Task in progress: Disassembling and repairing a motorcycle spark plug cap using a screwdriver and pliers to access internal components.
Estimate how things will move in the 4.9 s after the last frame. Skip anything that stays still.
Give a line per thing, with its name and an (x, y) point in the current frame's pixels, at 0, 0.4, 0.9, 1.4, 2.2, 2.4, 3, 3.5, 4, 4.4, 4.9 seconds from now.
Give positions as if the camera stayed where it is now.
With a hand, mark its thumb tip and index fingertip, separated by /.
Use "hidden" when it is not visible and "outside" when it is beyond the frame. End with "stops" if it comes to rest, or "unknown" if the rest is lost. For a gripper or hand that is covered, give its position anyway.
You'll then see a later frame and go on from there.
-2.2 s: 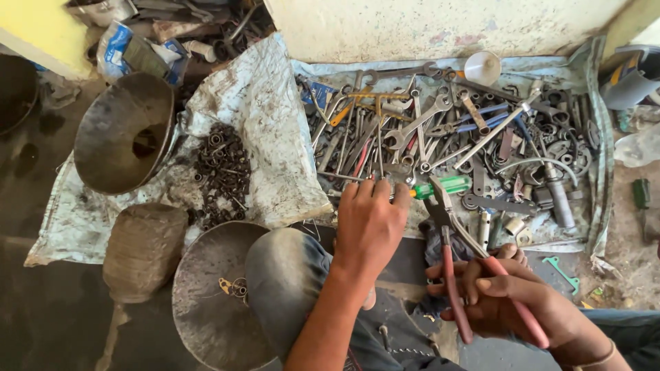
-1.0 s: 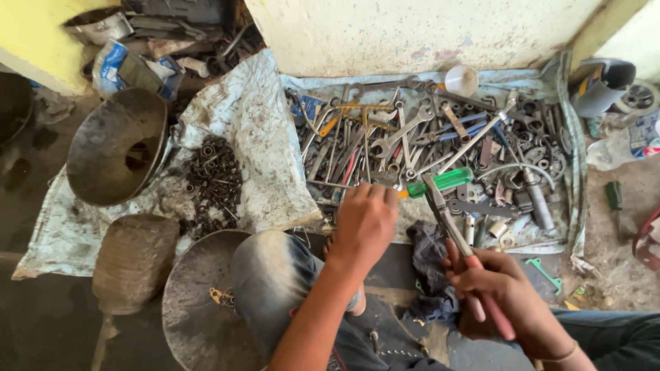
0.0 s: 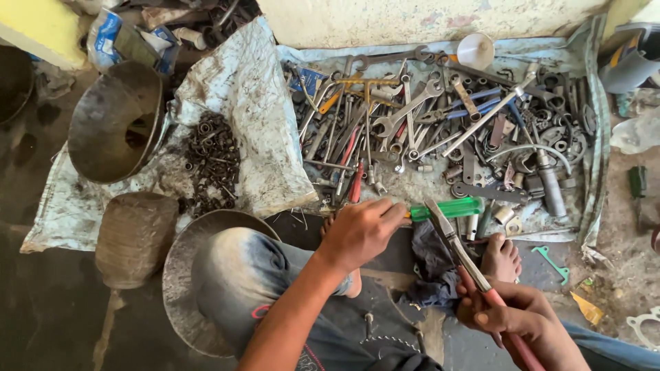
red-handled pliers: (469, 274) (500, 278) (566, 270) (492, 279) (508, 271) (509, 270) (476, 283) (464, 294) (463, 294) (463, 296) (494, 281)
green screwdriver handle: (447, 209) (474, 198) (601, 187) (497, 197) (512, 191) (508, 193) (473, 207) (466, 220) (471, 220) (476, 222) (493, 202)
screwdriver shaft with orange sleeve: (403, 216) (394, 210) (365, 189) (398, 205) (402, 213) (403, 213) (403, 219) (404, 225) (409, 225) (414, 225) (414, 208)
left hand: (401, 220)/(399, 212) (377, 215)/(384, 203) (369, 194)/(364, 191) (402, 209)/(392, 206) (409, 219)/(398, 213) (406, 220)/(398, 209) (406, 227)/(400, 215) (407, 231)/(393, 230) (409, 232)/(397, 232) (403, 229)/(403, 227) (407, 227)/(397, 193)
right hand: (486, 317)/(466, 290) (502, 318)/(490, 292) (522, 306)/(515, 274) (471, 318)/(473, 308) (497, 315)/(495, 302) (500, 315)/(500, 307) (459, 329)/(455, 312) (446, 336)/(437, 286) (439, 337)/(434, 306) (435, 337)/(436, 318) (473, 318)/(470, 285)

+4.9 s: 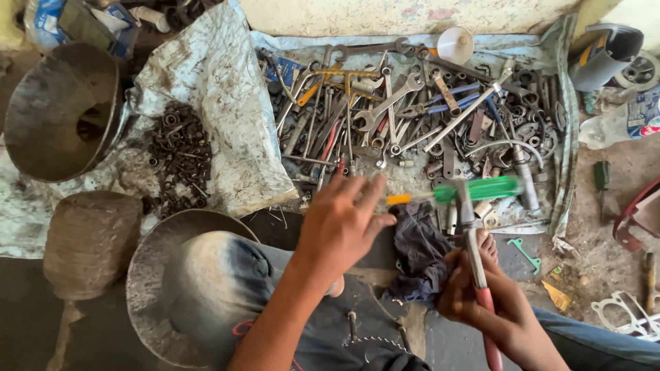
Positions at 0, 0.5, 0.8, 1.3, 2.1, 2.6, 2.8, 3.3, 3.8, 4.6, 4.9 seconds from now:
red-handled pliers: (477, 268) (444, 195) (439, 195) (439, 202) (445, 194) (443, 196) (444, 187) (438, 202) (440, 206) (445, 199) (583, 193)
green screwdriver handle: (475, 190) (445, 149) (441, 155) (439, 165) (449, 153) (442, 157) (451, 140) (426, 134) (424, 134) (427, 122) (622, 105)
screwdriver shaft with orange sleeve: (398, 199) (423, 159) (420, 168) (419, 176) (421, 161) (421, 167) (413, 143) (379, 159) (368, 164) (372, 161) (300, 152)
left hand: (392, 218)/(381, 183) (368, 179)/(351, 132) (372, 175)/(353, 117) (373, 169)/(354, 118) (370, 168)/(352, 117) (375, 169)/(353, 117) (372, 167)/(354, 123) (362, 176)/(358, 152) (348, 179)/(350, 161) (358, 171)/(357, 166) (295, 181)/(297, 169)
right hand: (459, 305)/(454, 274) (425, 218)/(436, 214) (419, 219)/(431, 214) (424, 220)/(436, 216) (422, 216)/(438, 214) (428, 219)/(439, 215) (431, 209)/(433, 200) (459, 241)/(437, 236) (444, 251)/(435, 240) (456, 239)/(444, 223) (562, 191)/(541, 175)

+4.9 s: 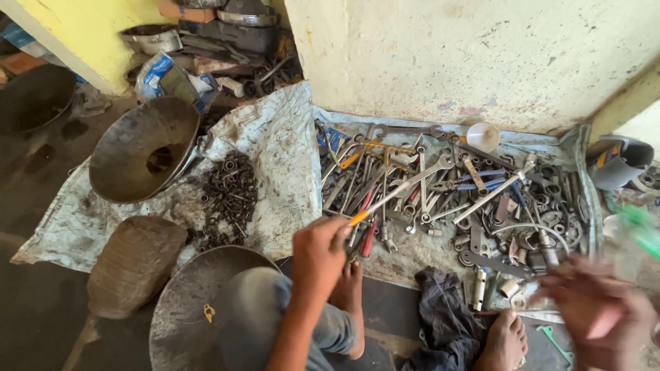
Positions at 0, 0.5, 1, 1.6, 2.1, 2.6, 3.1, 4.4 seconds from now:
red-handled pliers: (614, 304) (555, 281) (533, 300) (534, 307) (532, 304) (520, 308) (532, 311) (517, 325)
green screwdriver handle: (639, 227) (580, 213) (536, 229) (544, 233) (547, 235) (542, 241) (548, 243) (552, 264)
screwdriver shaft with orange sleeve: (360, 216) (389, 210) (403, 210) (418, 220) (423, 224) (439, 238) (451, 246) (452, 247)
left hand: (352, 240)/(355, 229) (385, 225)/(392, 211) (428, 216)/(421, 209) (444, 229)/(441, 219) (450, 233)/(445, 223) (472, 246)/(459, 236) (462, 253)/(462, 233) (445, 240)/(451, 246)
right hand: (591, 298)/(570, 280) (544, 316)/(532, 298) outside outside outside outside outside outside

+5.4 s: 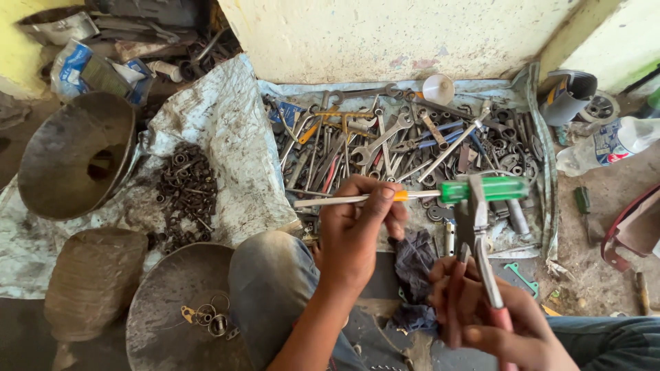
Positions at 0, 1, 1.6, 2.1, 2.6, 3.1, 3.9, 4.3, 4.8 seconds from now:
red-handled pliers: (476, 260) (468, 260) (453, 266) (481, 223) (447, 235) (450, 234) (438, 240) stops
green screwdriver handle: (485, 190) (467, 192) (456, 196) (472, 170) (436, 198) (443, 195) (432, 203) (434, 207) (434, 210)
screwdriver shaft with orange sleeve: (395, 196) (379, 201) (376, 200) (424, 178) (422, 215) (426, 207) (418, 213) stops
left hand: (386, 193)/(395, 196) (366, 194)/(378, 198) (363, 195)/(375, 195) (413, 251)/(389, 252) (405, 232)/(375, 208) (405, 231)/(371, 194) (408, 232)/(369, 176) stops
right hand: (477, 346)/(462, 319) (479, 328)/(453, 265) (449, 338)/(434, 270) (464, 267)/(504, 225) (435, 259)/(465, 237) (435, 258)/(468, 238) (423, 264)/(456, 243) stops

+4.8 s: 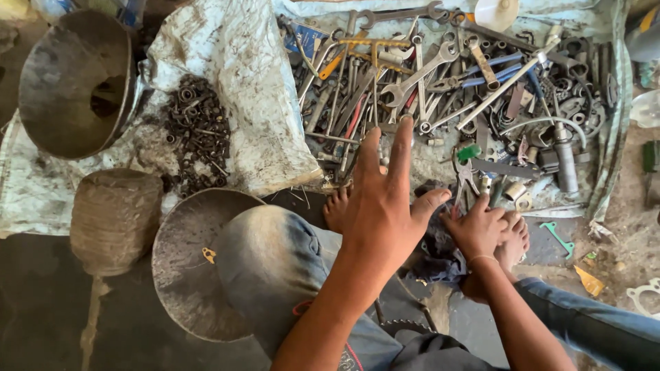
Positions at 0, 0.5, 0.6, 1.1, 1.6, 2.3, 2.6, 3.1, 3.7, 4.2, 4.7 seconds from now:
red-handled pliers: (468, 189) (465, 187) (469, 185) (499, 167) (508, 175) (500, 158) (505, 189) (473, 189) (457, 204) (454, 195) (444, 189)
green screwdriver handle: (468, 153) (467, 148) (471, 147) (523, 97) (527, 146) (524, 84) (526, 98) (457, 123) (439, 131) (453, 122) (447, 113)
screwdriver shaft with orange sleeve: (450, 160) (446, 156) (446, 156) (468, 108) (496, 111) (471, 85) (467, 131) (428, 182) (430, 144) (401, 138) (392, 129)
left hand: (448, 193)/(404, 114) (448, 195)/(405, 116) (447, 194)/(404, 117) (416, 163)/(358, 104) (399, 160)/(335, 104) (411, 158)/(389, 134) (432, 171)/(437, 134) (439, 191)/(445, 165) (448, 167)/(443, 135) (420, 141)/(421, 126) (393, 124)/(397, 114)
right hand: (448, 208)/(487, 195) (448, 209)/(487, 193) (448, 207)/(482, 193) (494, 226)/(468, 172) (464, 193)/(528, 172) (497, 196)/(477, 152) (531, 258)/(466, 187) (512, 234)/(429, 208) (509, 255)/(418, 226) (491, 270)/(414, 212) (480, 265)/(411, 204)

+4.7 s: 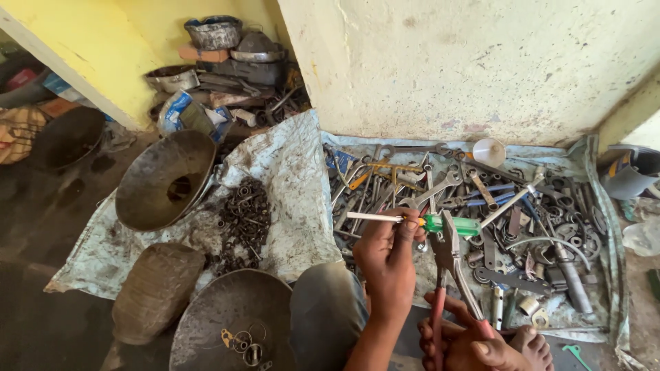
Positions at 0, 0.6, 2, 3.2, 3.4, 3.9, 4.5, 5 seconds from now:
red-handled pliers: (453, 282) (454, 287) (491, 310) (607, 343) (541, 339) (519, 340) (514, 338) (509, 340)
green screwdriver handle: (452, 225) (463, 224) (498, 237) (635, 277) (550, 273) (514, 276) stops
screwdriver shaft with orange sleeve: (412, 221) (416, 219) (437, 244) (393, 261) (408, 272) (415, 285) (415, 281) (420, 281)
left hand: (413, 217)/(416, 212) (411, 220)/(417, 213) (458, 261)/(445, 232) (388, 266)/(390, 256) (402, 279)/(405, 263) (416, 290)/(416, 276) stops
right hand: (485, 346)/(428, 297) (462, 348)/(434, 296) (483, 360)/(487, 299) outside/(577, 336) outside/(520, 337) outside/(486, 335) outside/(484, 336) outside/(494, 337)

